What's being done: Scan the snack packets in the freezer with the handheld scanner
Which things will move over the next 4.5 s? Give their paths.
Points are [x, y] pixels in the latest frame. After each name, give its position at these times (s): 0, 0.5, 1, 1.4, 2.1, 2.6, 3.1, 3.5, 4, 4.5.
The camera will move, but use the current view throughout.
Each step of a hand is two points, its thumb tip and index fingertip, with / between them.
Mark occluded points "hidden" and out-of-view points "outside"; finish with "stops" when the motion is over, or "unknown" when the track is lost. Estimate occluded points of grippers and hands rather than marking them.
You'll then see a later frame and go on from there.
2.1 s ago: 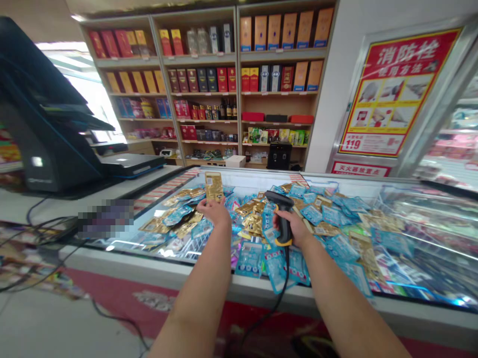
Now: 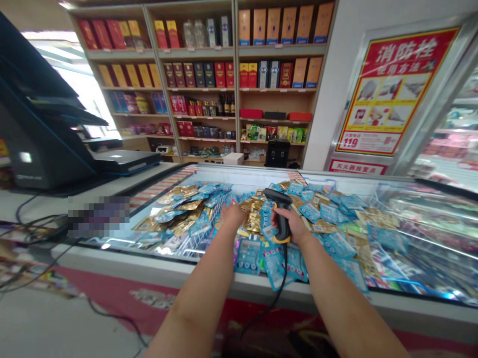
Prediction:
gold snack packet: [246, 205] [244, 203] [244, 191] [248, 193] [246, 193] [194, 193] [192, 199] [193, 200] [198, 200] [198, 200]
left hand: [250, 210]/[241, 208] [245, 210]/[235, 203] [237, 198]/[230, 189] [240, 200]/[237, 192] [239, 199]/[231, 189] [208, 198]/[192, 195] [212, 200]/[187, 198] [211, 199]/[194, 192] [235, 201]/[234, 196] [245, 210]/[235, 208]

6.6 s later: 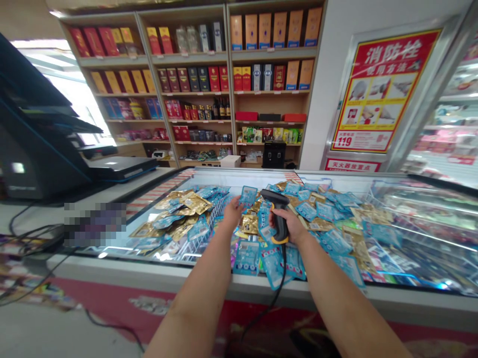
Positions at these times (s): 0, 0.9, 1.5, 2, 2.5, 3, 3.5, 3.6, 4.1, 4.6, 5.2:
black and yellow barcode scanner: [279, 212] [278, 212] [278, 212] [278, 213] [283, 208] [288, 205] [292, 204] [293, 205] [295, 206] [284, 213] [286, 213]
blue snack packet: [248, 197] [224, 196] [207, 195] stops
blue snack packet: [273, 268] [273, 268] [273, 268] [273, 268] [273, 268] [273, 268] [276, 271] [274, 268] [274, 243] [266, 237] hidden
right hand: [273, 210]/[271, 214] [272, 210]/[270, 216] [272, 210]/[269, 213] [273, 210]/[270, 214] [279, 206]/[276, 208] [285, 203]/[282, 204] [291, 202]/[287, 202] [292, 202]/[288, 202] [292, 203]/[288, 203] [280, 210]/[277, 211] [282, 210]/[279, 211]

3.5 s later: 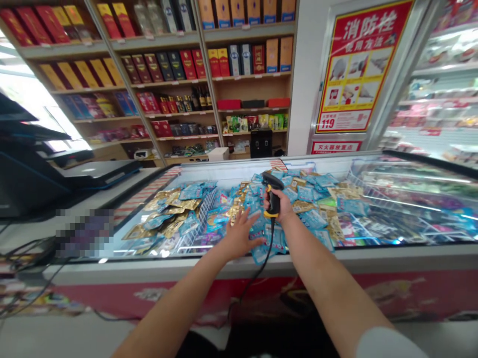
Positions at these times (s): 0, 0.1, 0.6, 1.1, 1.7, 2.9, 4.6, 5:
black and yellow barcode scanner: [273, 192] [274, 193] [276, 194] [267, 201] stops
blue snack packet: hidden hidden hidden [232, 204] [237, 199] [232, 189] [183, 192] [184, 192]
blue snack packet: [261, 252] [260, 250] [259, 229] [252, 224] hidden hidden hidden hidden
left hand: [262, 237]/[258, 215] [265, 246]/[260, 217] [247, 215]/[247, 204] [236, 204]/[237, 202] [232, 200]/[227, 197] [226, 198]/[224, 195] [195, 193]/[192, 190] [234, 200]/[232, 198]
right hand: [272, 191]/[268, 191] [273, 190]/[270, 191] [273, 191]/[270, 192] [263, 199]/[260, 200] [264, 199]/[261, 200] [261, 201]/[259, 206] stops

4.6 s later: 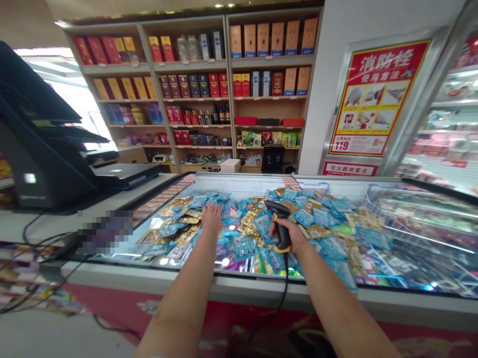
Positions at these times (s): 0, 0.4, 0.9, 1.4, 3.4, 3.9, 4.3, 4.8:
gold snack packet: hidden [244, 215] [240, 217] [244, 211] [246, 208] [231, 203] [218, 199] [184, 210]
left hand: [211, 204]/[208, 200] [247, 215]/[245, 211] [232, 212]/[233, 211] [232, 212]/[230, 206] [243, 210]/[238, 206] unknown

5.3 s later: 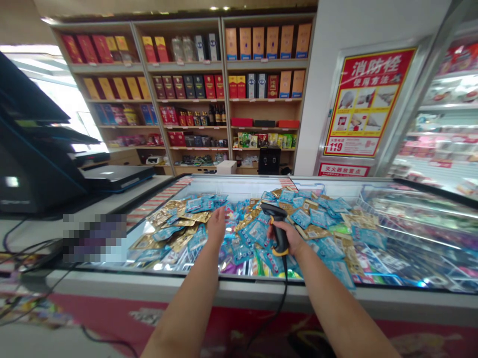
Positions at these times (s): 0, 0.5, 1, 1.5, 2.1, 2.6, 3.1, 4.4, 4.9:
gold snack packet: hidden [247, 219] [243, 220] [243, 216] [241, 213] [241, 214] [242, 216] [251, 211] [253, 210]
left hand: [223, 209]/[226, 208] [245, 223]/[244, 218] [239, 220]/[237, 213] [240, 220]/[238, 211] [232, 216]/[231, 214] [233, 214]/[231, 215] [233, 214]/[231, 215] [247, 212]/[243, 207] [245, 211]/[241, 211]

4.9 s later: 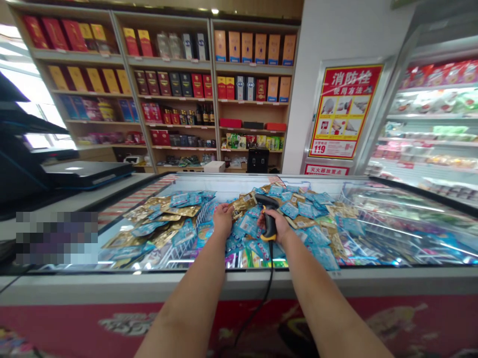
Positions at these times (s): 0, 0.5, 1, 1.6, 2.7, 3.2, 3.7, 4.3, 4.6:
gold snack packet: [243, 204] [243, 205] [243, 206] [221, 197] [186, 199] stops

